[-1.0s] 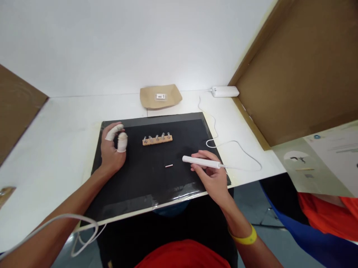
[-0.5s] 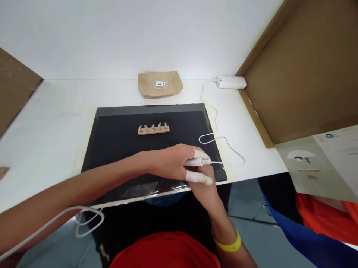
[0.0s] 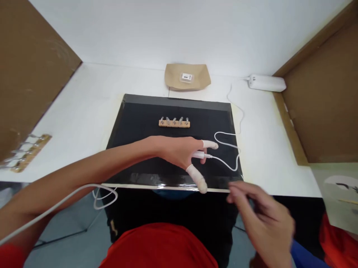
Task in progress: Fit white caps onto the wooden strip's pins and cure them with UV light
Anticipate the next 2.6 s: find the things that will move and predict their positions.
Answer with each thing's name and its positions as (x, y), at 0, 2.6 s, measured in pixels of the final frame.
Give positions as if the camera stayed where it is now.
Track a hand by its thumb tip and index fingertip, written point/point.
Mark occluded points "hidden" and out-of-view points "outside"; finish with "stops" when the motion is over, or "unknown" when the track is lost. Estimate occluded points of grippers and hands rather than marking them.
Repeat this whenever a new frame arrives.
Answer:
white corded UV light pen: (197, 155) (191, 196)
left hand: (201, 190)/(217, 149) (214, 233)/(211, 224)
right hand: (230, 186)/(225, 183) (181, 159)/(183, 158)

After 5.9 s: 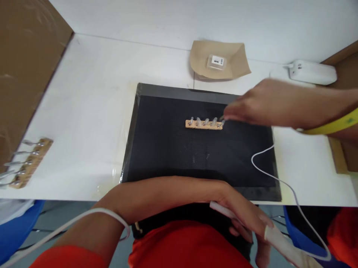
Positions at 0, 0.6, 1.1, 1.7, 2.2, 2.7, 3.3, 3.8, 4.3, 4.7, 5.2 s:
white corded UV light pen: (228, 213) (229, 214) (229, 214) (227, 212) (228, 212) (227, 210) (212, 209) (220, 193) (239, 184) (243, 186) (255, 199)
small thin white stick: hidden (223, 123) (243, 117) (208, 122) (209, 116) (252, 120) (217, 150) stops
left hand: (260, 258)/(270, 263) (259, 254)/(272, 262) (266, 264)/(276, 260) (247, 251)/(250, 246) (252, 252)/(260, 257) (251, 246)/(264, 243) (258, 256)/(271, 242) (264, 190)/(246, 196) (272, 192)/(258, 182) (264, 188)/(250, 185) (313, 202)/(256, 204)

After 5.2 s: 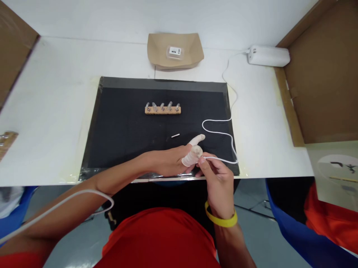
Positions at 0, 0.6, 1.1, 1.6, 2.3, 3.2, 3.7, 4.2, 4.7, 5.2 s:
white corded UV light pen: (190, 167) (192, 164) (190, 167) (190, 165) (191, 166) (170, 171) (184, 161) (196, 148) (194, 153) (205, 149)
left hand: (214, 156)/(192, 172) (212, 157)/(207, 168) (210, 157)/(210, 156) (209, 158)/(210, 150) (210, 156)/(211, 158) (210, 171)/(206, 171) (222, 159)/(216, 161) (203, 140)/(200, 156) unknown
right hand: (198, 155)/(194, 156) (200, 153)/(196, 156) (204, 153)/(203, 155) (200, 154)/(199, 157) (195, 154)/(196, 160) (192, 167)/(196, 170) (207, 157)/(212, 161) (205, 167)/(208, 155) (182, 152)/(189, 144) (191, 152)/(199, 141)

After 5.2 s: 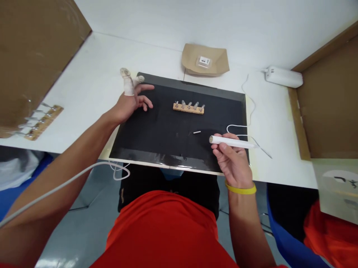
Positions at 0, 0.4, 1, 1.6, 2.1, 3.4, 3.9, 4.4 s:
white corded UV light pen: (231, 142) (231, 136) (236, 107) (235, 107) (235, 111) stops
left hand: (132, 69)/(152, 83) (155, 72)/(155, 69) (160, 55)/(163, 61) (147, 55)/(159, 62) (148, 56)/(160, 63) (171, 102)/(174, 104) (168, 104)/(168, 102) (161, 105)/(171, 107)
right hand: (219, 142)/(225, 135) (214, 133)/(222, 130) (219, 111)/(228, 106) (219, 111)/(227, 103) (219, 114)/(224, 106) (216, 113)/(219, 109) stops

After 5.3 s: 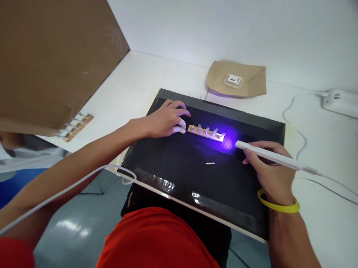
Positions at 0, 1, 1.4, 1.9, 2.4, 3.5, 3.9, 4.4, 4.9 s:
white corded UV light pen: (268, 155) (260, 154) (259, 154) (258, 155) (258, 155) (257, 154) (260, 154) (260, 152) (260, 155)
left hand: (183, 128)/(183, 130) (175, 117)/(178, 121) (171, 122)/(173, 117) (169, 122)/(170, 120) (170, 126)/(167, 121) (168, 120)/(160, 123) (171, 119)/(161, 120) (190, 126)/(191, 127) (189, 132)/(191, 125)
right hand: (243, 146)/(250, 144) (237, 148)/(242, 144) (236, 148)/(240, 144) (236, 148)/(240, 144) (236, 148)/(240, 144) (237, 149)/(241, 144) (238, 149)/(243, 143) (242, 147)/(246, 142) (239, 149)/(243, 146)

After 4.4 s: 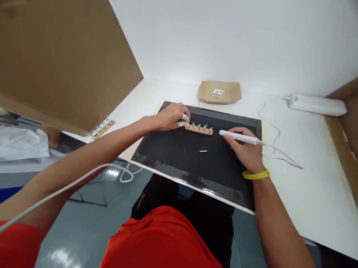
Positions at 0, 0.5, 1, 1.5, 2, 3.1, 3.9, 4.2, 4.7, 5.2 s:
left hand: (186, 123)/(187, 125) (185, 128)/(187, 123) (182, 135)/(181, 132) (186, 126)/(188, 124) (187, 126)/(191, 124) (184, 125)/(189, 120) (188, 126)/(190, 122) (188, 122)/(190, 122) (188, 118)/(189, 117) (185, 129)/(185, 126)

